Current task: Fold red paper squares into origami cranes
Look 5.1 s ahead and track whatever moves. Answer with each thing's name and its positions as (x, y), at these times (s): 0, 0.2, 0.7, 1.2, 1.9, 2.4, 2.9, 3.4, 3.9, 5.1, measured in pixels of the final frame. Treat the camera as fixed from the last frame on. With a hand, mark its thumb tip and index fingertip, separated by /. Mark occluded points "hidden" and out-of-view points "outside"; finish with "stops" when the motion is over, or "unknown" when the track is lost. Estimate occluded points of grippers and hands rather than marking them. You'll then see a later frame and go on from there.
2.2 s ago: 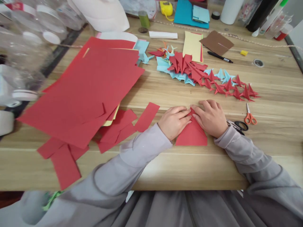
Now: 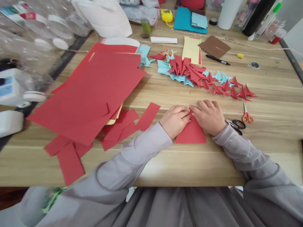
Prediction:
left hand: (191, 120)/(191, 117) (190, 122)/(189, 120) (181, 139)/(182, 139) (188, 115)/(191, 111) (190, 117)/(191, 112) (190, 116)/(191, 113) (187, 124)/(187, 121) (192, 117)/(192, 115) (190, 119)/(191, 116) (185, 128)/(188, 126)

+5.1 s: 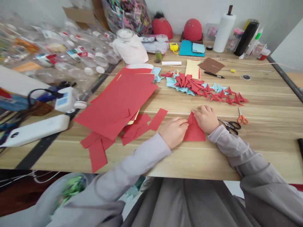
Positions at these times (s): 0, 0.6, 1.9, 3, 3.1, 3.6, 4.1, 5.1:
folded red paper square: (194, 129) (196, 131) (197, 112) (190, 136) (190, 137) (191, 141) (191, 143) (197, 136)
left hand: (187, 128)/(190, 127) (194, 124)/(194, 121) (187, 114)/(189, 108) (193, 126)/(186, 130) (192, 127)/(187, 131) (199, 126)/(193, 134) (198, 126)/(191, 134) (188, 120)/(192, 123)
right hand: (195, 115)/(192, 111) (195, 114)/(193, 110) (204, 113)/(204, 112) (190, 123)/(190, 124) (190, 123)/(191, 126) (192, 120)/(198, 126) (194, 116)/(202, 124) (204, 109)/(211, 118)

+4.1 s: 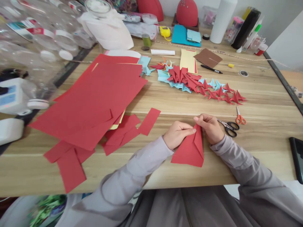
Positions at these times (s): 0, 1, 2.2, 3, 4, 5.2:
folded red paper square: (190, 149) (197, 140) (194, 144) (190, 144) (176, 130) (187, 150)
left hand: (197, 130)/(190, 138) (187, 123)/(190, 125) (196, 130)/(196, 133) (190, 119)/(191, 123) (166, 105)/(165, 107) (197, 130)/(194, 133)
right hand: (193, 119)/(201, 127) (204, 110)/(211, 120) (198, 115)/(202, 123) (190, 125)/(192, 128) (195, 123)/(197, 127) (194, 124)/(196, 125)

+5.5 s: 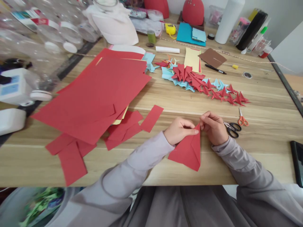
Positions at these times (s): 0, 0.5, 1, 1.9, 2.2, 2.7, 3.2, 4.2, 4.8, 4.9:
folded red paper square: (188, 149) (192, 142) (194, 123) (195, 117) (194, 113) stops
left hand: (201, 132)/(195, 136) (201, 129)/(195, 135) (193, 116)/(192, 116) (188, 124)/(189, 121) (189, 119)/(189, 121) (189, 116)/(188, 119) (190, 116)/(187, 120) (190, 116)/(187, 120) (190, 117)/(190, 111) (190, 117)/(194, 109)
right hand: (201, 117)/(202, 120) (202, 115)/(205, 122) (200, 119)/(202, 119) (201, 124)/(197, 123) (200, 121)/(200, 123) (199, 116)/(200, 118) (199, 116)/(201, 118) (199, 116)/(202, 119) (199, 116)/(201, 115) (199, 116)/(201, 114)

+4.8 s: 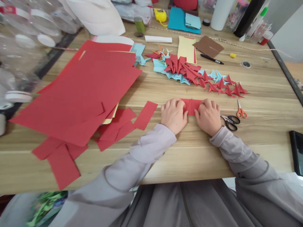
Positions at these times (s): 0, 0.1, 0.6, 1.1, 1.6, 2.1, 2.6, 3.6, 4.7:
left hand: (186, 112)/(187, 106) (186, 112)/(191, 104) (187, 112)/(193, 105) (190, 122)/(191, 112) (196, 125)/(193, 116) (196, 128)/(193, 118) (195, 127)/(191, 114) (196, 126)/(192, 115) (189, 114)/(188, 114)
right hand: (196, 111)/(198, 110) (196, 111)/(198, 108) (196, 111)/(192, 102) (196, 111)/(192, 102) (198, 112)/(197, 100) (194, 119)/(189, 111) (194, 123)/(191, 116) (200, 117)/(197, 112) (192, 116)/(190, 114)

